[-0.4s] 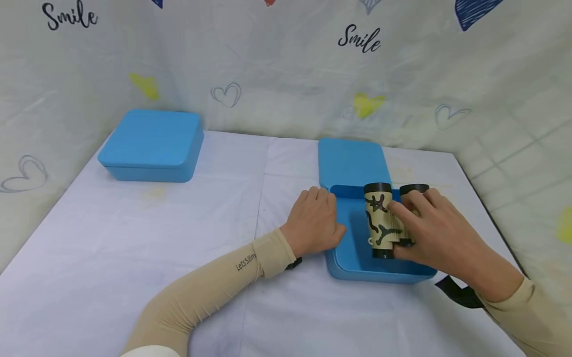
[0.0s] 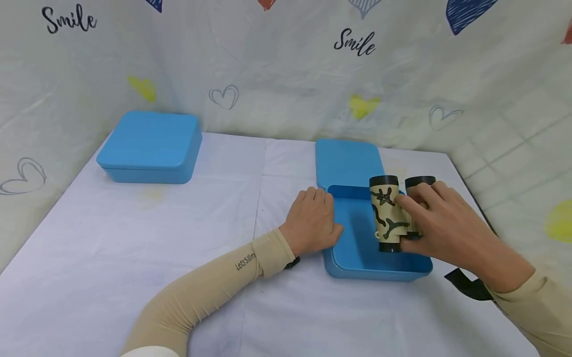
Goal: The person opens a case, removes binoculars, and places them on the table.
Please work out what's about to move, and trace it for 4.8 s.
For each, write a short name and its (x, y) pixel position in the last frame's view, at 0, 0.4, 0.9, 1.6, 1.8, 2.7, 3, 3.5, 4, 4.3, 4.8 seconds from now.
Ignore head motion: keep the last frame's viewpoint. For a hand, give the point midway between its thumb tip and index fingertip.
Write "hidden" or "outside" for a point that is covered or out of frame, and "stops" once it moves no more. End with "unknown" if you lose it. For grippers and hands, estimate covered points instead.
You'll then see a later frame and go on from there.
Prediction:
camouflage binoculars: (401, 213) (428, 216) (452, 217) (463, 212) (464, 210) (473, 209) (470, 213) (459, 224) (454, 225) stops
right hand: (405, 218) (421, 218) (433, 217) (453, 219) (456, 218) (467, 218) (463, 220) (453, 232) (448, 231) stops

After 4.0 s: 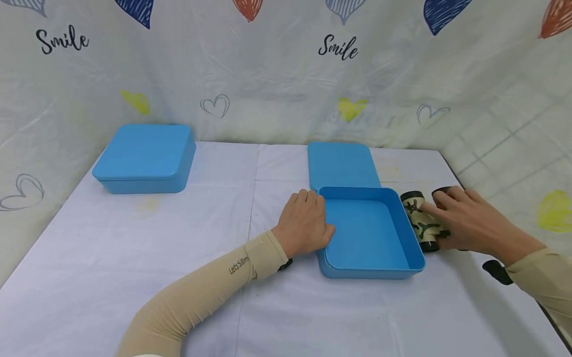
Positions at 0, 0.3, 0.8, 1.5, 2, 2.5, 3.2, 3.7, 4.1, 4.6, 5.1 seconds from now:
left hand: (326, 220) (326, 220) (326, 220) (325, 220) (326, 220) (327, 215) (256, 177) (197, 162) (172, 158) (149, 155) (132, 151)
right hand: (438, 228) (435, 227) (438, 226) (440, 227) (442, 227) (437, 203) (372, 160) (320, 132) (287, 124) (245, 132) (223, 139)

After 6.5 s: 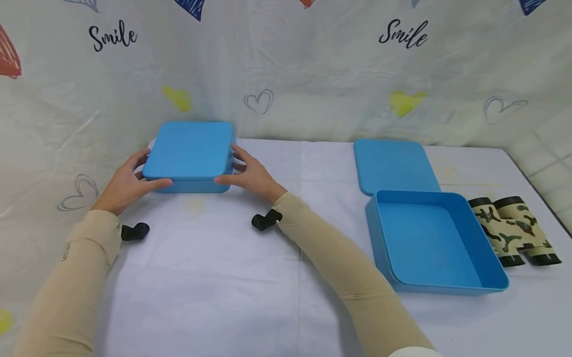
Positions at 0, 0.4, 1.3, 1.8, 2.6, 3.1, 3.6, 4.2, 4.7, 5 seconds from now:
blue plastic case base: (190, 184) (189, 186) (200, 199) (210, 206) (223, 219) (231, 226) (238, 234) (243, 242) (245, 248) (246, 251)
blue plastic case lid: (189, 150) (190, 151) (199, 157) (207, 164) (220, 174) (227, 179) (234, 187) (241, 194) (244, 200) (245, 202)
left hand: (165, 163) (167, 165) (175, 171) (182, 177) (191, 186) (197, 192) (204, 200) (208, 211) (211, 218) (213, 221)
right hand: (231, 160) (229, 160) (239, 168) (247, 175) (260, 186) (268, 194) (277, 203) (283, 212) (288, 220) (291, 223)

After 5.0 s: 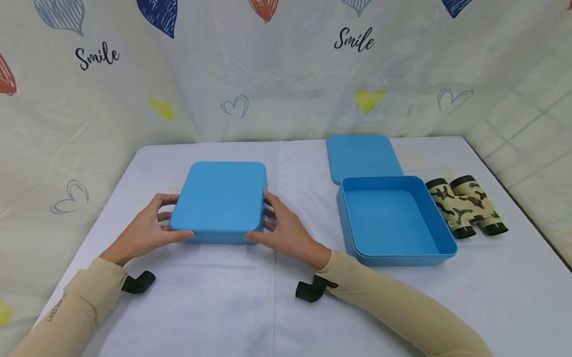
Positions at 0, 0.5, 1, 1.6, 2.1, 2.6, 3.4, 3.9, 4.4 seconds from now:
blue plastic case base: (219, 236) (222, 240) (225, 248) (224, 256) stops
blue plastic case lid: (220, 195) (222, 200) (223, 206) (222, 211) stops
left hand: (192, 215) (194, 221) (194, 228) (192, 234) (190, 227) (190, 197) (195, 199) stops
right hand: (262, 212) (265, 217) (268, 223) (268, 229) (268, 228) (277, 206) stops

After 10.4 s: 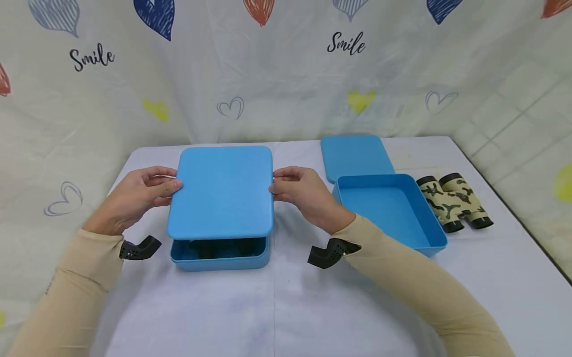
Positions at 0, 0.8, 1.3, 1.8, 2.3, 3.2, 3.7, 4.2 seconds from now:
blue plastic case lid: (223, 191) (223, 163) (225, 151) (227, 143) (228, 144) (232, 156) (236, 161) (236, 162)
left hand: (186, 179) (184, 152) (188, 141) (193, 134) (199, 136) (208, 150) stops
right hand: (278, 181) (278, 152) (277, 141) (276, 134) (272, 137) (272, 148) stops

